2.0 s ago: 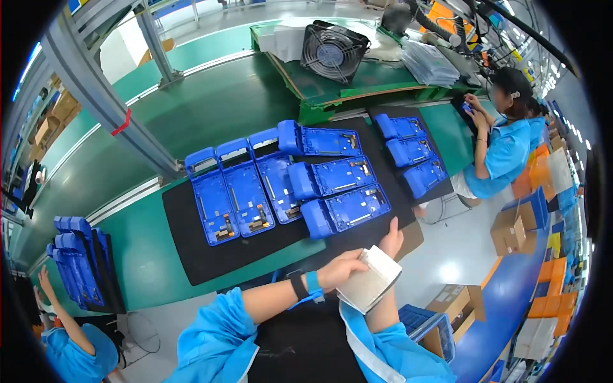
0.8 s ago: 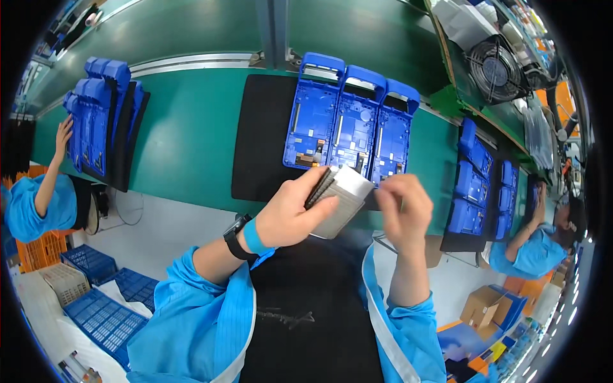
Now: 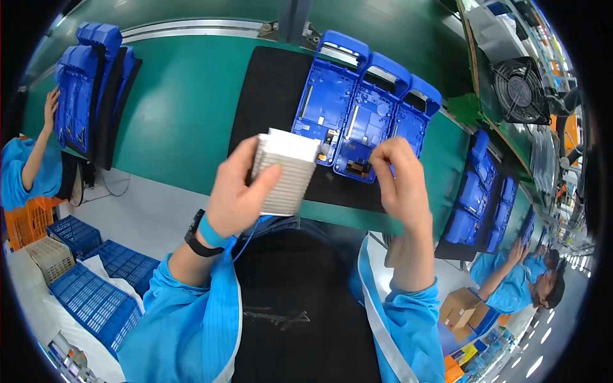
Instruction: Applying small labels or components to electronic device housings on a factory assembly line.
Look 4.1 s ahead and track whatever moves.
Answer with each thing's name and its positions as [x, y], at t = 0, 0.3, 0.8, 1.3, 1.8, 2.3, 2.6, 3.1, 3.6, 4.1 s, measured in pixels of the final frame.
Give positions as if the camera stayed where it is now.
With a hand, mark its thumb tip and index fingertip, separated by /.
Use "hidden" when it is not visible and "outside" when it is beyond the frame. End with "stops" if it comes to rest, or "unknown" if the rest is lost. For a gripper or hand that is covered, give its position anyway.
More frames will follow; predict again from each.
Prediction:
stack of silver adhesive pad sheets: [284, 172] [261, 167] [304, 177] [313, 179] [321, 182] [330, 185] [336, 186] [320, 180] stops
left hand: [277, 167]/[276, 142] [262, 166]/[253, 137] [305, 182]/[297, 146] unknown
right hand: [374, 162]/[375, 161] [400, 149]/[400, 149] [408, 175]/[409, 173] [407, 176]/[407, 174] [407, 176]/[407, 173] [402, 179]/[407, 171] [370, 192]/[372, 185] [389, 174]/[390, 174] [403, 162]/[405, 161] [403, 164]/[403, 161]

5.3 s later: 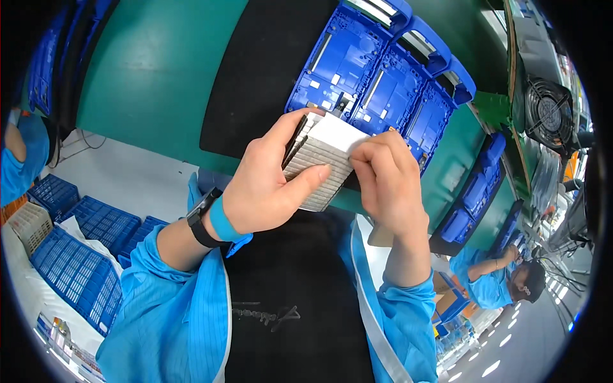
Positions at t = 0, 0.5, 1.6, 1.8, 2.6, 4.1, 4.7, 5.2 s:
stack of silver adhesive pad sheets: [323, 159] [249, 100] [259, 107] [259, 107] [259, 108] [232, 91] stops
left hand: [326, 169]/[320, 116] [251, 103]/[238, 63] [256, 113]/[238, 64] unknown
right hand: [356, 159]/[360, 158] [390, 123]/[391, 124] [379, 120]/[382, 119] [386, 121]/[389, 122] [385, 137]/[387, 135] [335, 84]/[337, 83] [330, 81]/[335, 80] [342, 88]/[349, 89]

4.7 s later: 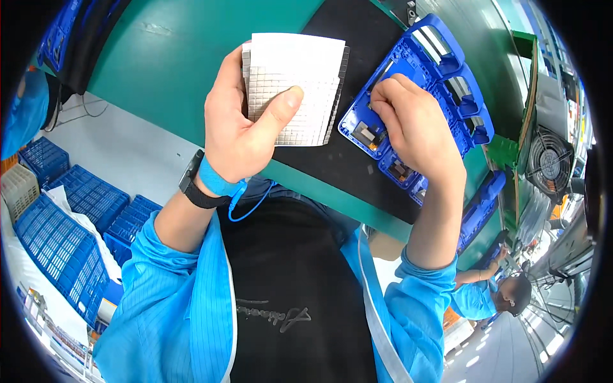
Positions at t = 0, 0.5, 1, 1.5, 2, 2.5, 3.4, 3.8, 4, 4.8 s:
stack of silver adhesive pad sheets: [295, 90] [296, 91] [297, 90] [294, 90] [295, 91] [298, 72] [305, 169] [208, 98] [204, 108] [150, 143]
black mat with three blue housings: [397, 109] [397, 109] [397, 109] [397, 109] [397, 109] [397, 109] [430, 197] [454, 223] [462, 225] hidden
left hand: [297, 92]/[269, 44] [299, 93]/[274, 45] [297, 93]/[273, 44] [297, 93]/[272, 45] [297, 94]/[272, 46] [299, 61]/[301, 31] [304, 161]/[320, 133] [194, 90]/[207, 69] [197, 91]/[207, 68] [139, 142]/[144, 126]
right hand: [379, 102]/[383, 102] [389, 112]/[394, 114] [384, 125]/[387, 124] unknown

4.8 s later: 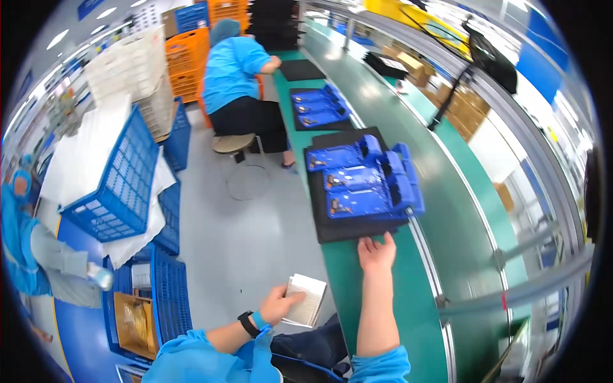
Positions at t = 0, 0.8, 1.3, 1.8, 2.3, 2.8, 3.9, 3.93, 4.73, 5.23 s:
stack of silver adhesive pad sheets: [304, 300] [287, 237] [314, 164] [340, 170] [352, 167] [330, 163] hidden hidden [332, 153] [344, 150]
stacked black mats with blue housings: [359, 187] [361, 193] [363, 216] [366, 201] [364, 193] [363, 211] [376, 214] [376, 213] [360, 229] [348, 237]
left hand: [303, 294]/[307, 288] [286, 233]/[290, 223] [305, 164]/[328, 162] [333, 168]/[342, 167] [346, 166]/[368, 165] [333, 154]/[346, 157] [348, 186]/[354, 185] [348, 185]/[354, 183] [335, 146]/[346, 150] [343, 145]/[353, 148]
right hand: [386, 230]/[372, 240] [380, 233]/[373, 242] [397, 260]/[392, 261] [415, 267]/[418, 275] [390, 198]/[409, 190] [426, 209]/[439, 214] [424, 178]/[434, 177] [433, 183]/[442, 185] [436, 211]/[436, 219] [407, 192]/[412, 189]

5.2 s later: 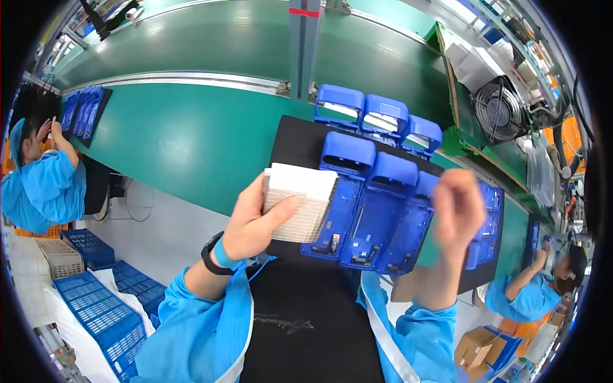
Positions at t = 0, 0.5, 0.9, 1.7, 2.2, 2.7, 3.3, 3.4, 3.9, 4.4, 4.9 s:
stack of silver adhesive pad sheets: [298, 203] [341, 230] [350, 236] [342, 263] [360, 294] [361, 291] [377, 288] [377, 288] [370, 290] [371, 286] [362, 281]
left hand: [292, 202]/[295, 178] [345, 237]/[343, 212] [354, 235]/[352, 213] [332, 267]/[338, 246] [355, 305]/[365, 286] [356, 301]/[365, 283] [374, 298]/[379, 282] [374, 298]/[379, 282] [369, 301]/[374, 285] [370, 296]/[372, 282] [358, 288]/[365, 267]
right hand: [434, 186]/[438, 181] [358, 230]/[362, 224] [365, 234]/[368, 231] [407, 263]/[407, 259] [407, 255]/[405, 250] [408, 253]/[407, 249] [411, 253]/[411, 250] [411, 252]/[410, 250] [411, 263]/[409, 258] [410, 263]/[410, 259] [374, 286]/[378, 281]

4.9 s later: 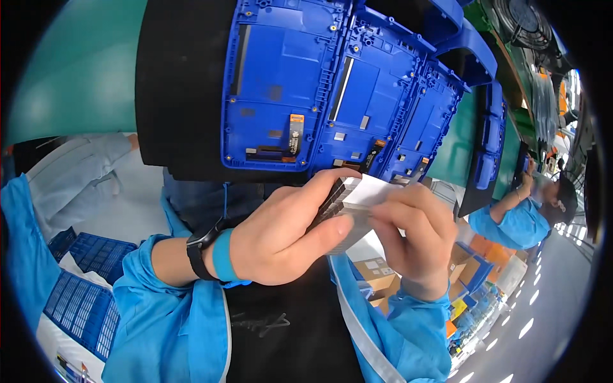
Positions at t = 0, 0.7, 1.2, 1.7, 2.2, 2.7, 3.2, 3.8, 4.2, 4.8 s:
stack of silver adhesive pad sheets: [352, 209] [299, 211] [295, 212] [301, 208] [299, 208] [309, 208] [315, 208] [308, 198] [294, 200] [254, 214]
left hand: [345, 223]/[353, 181] [293, 221]/[299, 167] [287, 225]/[296, 183] [290, 224]/[300, 180] [292, 226]/[302, 178] [299, 226]/[310, 179] [305, 223]/[314, 178] [301, 211]/[310, 165] [290, 212]/[296, 157] [237, 216]/[254, 174]
right hand: [372, 215]/[382, 208] [396, 168]/[403, 173] [378, 138]/[375, 130] [378, 136]/[376, 127] [393, 147]/[395, 140] [391, 155]/[391, 148] [393, 153]/[395, 145] [326, 200]/[327, 191] [318, 204]/[318, 193] [334, 121]/[329, 123]

